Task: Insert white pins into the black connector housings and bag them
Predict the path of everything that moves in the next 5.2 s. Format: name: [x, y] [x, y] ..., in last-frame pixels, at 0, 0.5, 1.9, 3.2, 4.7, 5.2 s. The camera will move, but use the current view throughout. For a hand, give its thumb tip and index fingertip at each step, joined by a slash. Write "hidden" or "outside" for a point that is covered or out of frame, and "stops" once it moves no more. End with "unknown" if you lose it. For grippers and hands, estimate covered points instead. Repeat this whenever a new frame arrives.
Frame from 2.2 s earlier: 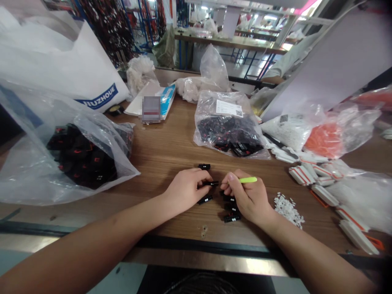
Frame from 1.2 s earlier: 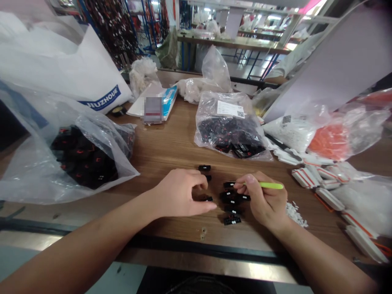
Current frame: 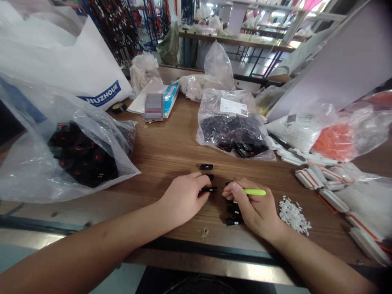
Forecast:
yellow-green handled pick tool: [247, 192] [241, 192] [270, 182] [254, 187] [250, 194] [252, 195]
black connector housing: [210, 189] [210, 190] [207, 181] [207, 175] stops
black connector housing: [230, 194] [230, 194] [230, 194] [215, 194] stops
left hand: [234, 191]/[237, 190] [234, 190]/[237, 191] [231, 184]/[234, 182] [238, 196]/[240, 197] stops
right hand: [262, 186]/[255, 193] [257, 186]/[253, 197] [281, 173]/[269, 182] [269, 182]/[262, 192] [264, 188]/[258, 200] [264, 188]/[258, 200]

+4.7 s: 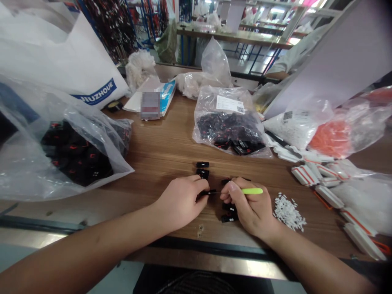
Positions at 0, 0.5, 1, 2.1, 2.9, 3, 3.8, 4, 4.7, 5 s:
yellow-green handled pick tool: [245, 191] [246, 192] [241, 192] [278, 174] [256, 171] [256, 170] [247, 174] stops
black connector housing: [226, 181] [226, 181] [226, 181] [231, 180] [219, 177] stops
left hand: [233, 194]/[236, 196] [233, 194]/[235, 197] [233, 195]/[234, 197] [258, 182]/[258, 178] [245, 178]/[245, 175] [245, 178]/[245, 176] [245, 178]/[243, 176] stops
right hand: [259, 184]/[253, 196] [259, 185]/[253, 197] [254, 186]/[251, 198] [302, 162]/[284, 169] [276, 162]/[266, 175] [276, 162]/[266, 174] [266, 167]/[261, 177] [271, 165]/[261, 176] [267, 168]/[261, 179] [269, 167]/[261, 177]

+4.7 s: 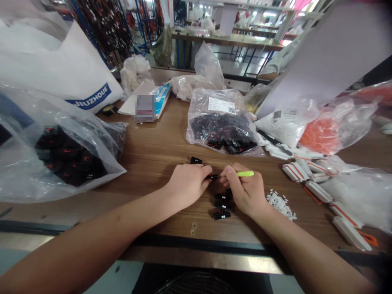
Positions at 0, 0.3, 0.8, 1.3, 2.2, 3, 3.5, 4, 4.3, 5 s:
yellow-green handled pick tool: [239, 174] [240, 173] [238, 173] [270, 168] [243, 171] [243, 170] [243, 172] [238, 170] [249, 169] [265, 169]
black connector housing: [211, 177] [211, 177] [212, 177] [201, 167] hidden hidden hidden hidden hidden hidden
black connector housing: [222, 196] [222, 196] [222, 196] [222, 195] [211, 178] [210, 178] [211, 178] [211, 178] [207, 175] hidden
left hand: [237, 177]/[235, 176] [237, 177]/[234, 176] [235, 175]/[234, 174] [251, 197]/[253, 191] [236, 179]/[237, 179] [235, 177]/[236, 179] [234, 178]/[235, 180] [235, 178]/[234, 181] [231, 173]/[231, 174] [252, 203]/[251, 200]
right hand: [256, 166]/[252, 177] [258, 165]/[252, 175] [258, 163]/[252, 176] [290, 154]/[274, 165] [261, 163]/[254, 176] [261, 161]/[254, 174] [259, 163]/[252, 175] [255, 163]/[250, 175] [266, 159]/[257, 172] [283, 157]/[269, 167]

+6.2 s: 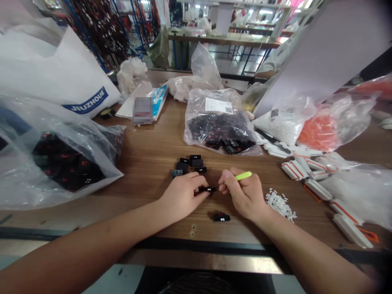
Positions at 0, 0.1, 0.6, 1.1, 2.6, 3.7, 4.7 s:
yellow-green handled pick tool: [238, 178] [238, 178] [239, 179] [234, 186] [261, 174] [235, 185] [235, 187]
black connector housing: [221, 217] [221, 217] [221, 217] [221, 217] [221, 217] [202, 192] [200, 192]
left hand: [234, 190]/[235, 190] [234, 190]/[235, 190] [234, 190]/[236, 190] [235, 190]/[235, 191] [242, 207]/[240, 192] [229, 191]/[231, 191] [229, 192]/[229, 192]
right hand: [254, 171]/[249, 185] [254, 171]/[250, 185] [254, 172]/[250, 186] [250, 178]/[249, 191] [276, 161]/[263, 173] [249, 178]/[244, 190] [247, 180]/[244, 191]

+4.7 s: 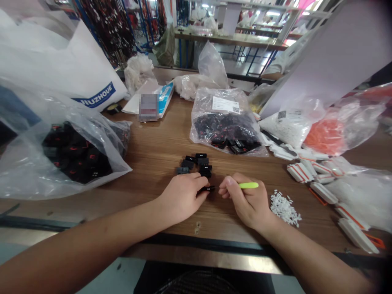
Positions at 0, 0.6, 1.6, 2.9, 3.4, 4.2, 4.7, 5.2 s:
yellow-green handled pick tool: [242, 185] [239, 186] [296, 173] [261, 182] [256, 182] [261, 185] [254, 190] [270, 168]
black connector housing: [208, 189] [208, 188] [205, 179] hidden hidden hidden hidden hidden
left hand: [235, 190]/[235, 191] [234, 189]/[236, 191] [266, 192]/[276, 189] [253, 193]/[254, 194] [254, 194]/[254, 194] [253, 193]/[253, 194] [253, 194]/[250, 194] [252, 189]/[246, 178]
right hand: [255, 179]/[251, 190] [255, 179]/[250, 191] [322, 157]/[297, 165] [278, 175]/[272, 189] [274, 177]/[270, 192] [275, 177]/[269, 191] [273, 182]/[269, 195] [290, 160]/[285, 174]

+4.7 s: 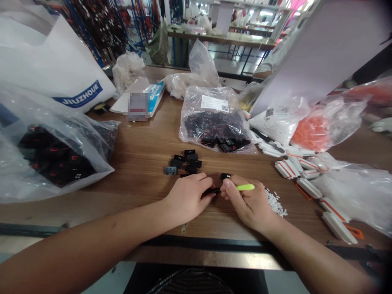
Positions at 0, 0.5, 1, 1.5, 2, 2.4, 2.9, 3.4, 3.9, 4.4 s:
yellow-green handled pick tool: [239, 188] [256, 166] [239, 177] [250, 174] [248, 179] [248, 180] [241, 178] [246, 181] [245, 179] [257, 162]
black connector housing: [226, 176] [226, 176] [217, 183] [215, 187] [213, 186] [214, 186] [213, 186] [214, 187] [214, 188] [200, 175]
left hand: [241, 192]/[238, 192] [238, 187]/[233, 176] [244, 181]/[251, 175] [242, 187]/[242, 185] [242, 186]/[244, 187] [242, 186]/[244, 186] [242, 186]/[244, 187] [242, 186]/[244, 186] [242, 188]/[243, 187] [224, 168]/[228, 160]
right hand: [257, 179]/[255, 192] [275, 157]/[271, 171] [258, 170]/[257, 182] [265, 166]/[260, 179] [263, 170]/[257, 183] [263, 171]/[257, 184] [258, 172]/[255, 186] [260, 172]/[255, 185] [265, 168]/[260, 182] [294, 158]/[289, 157]

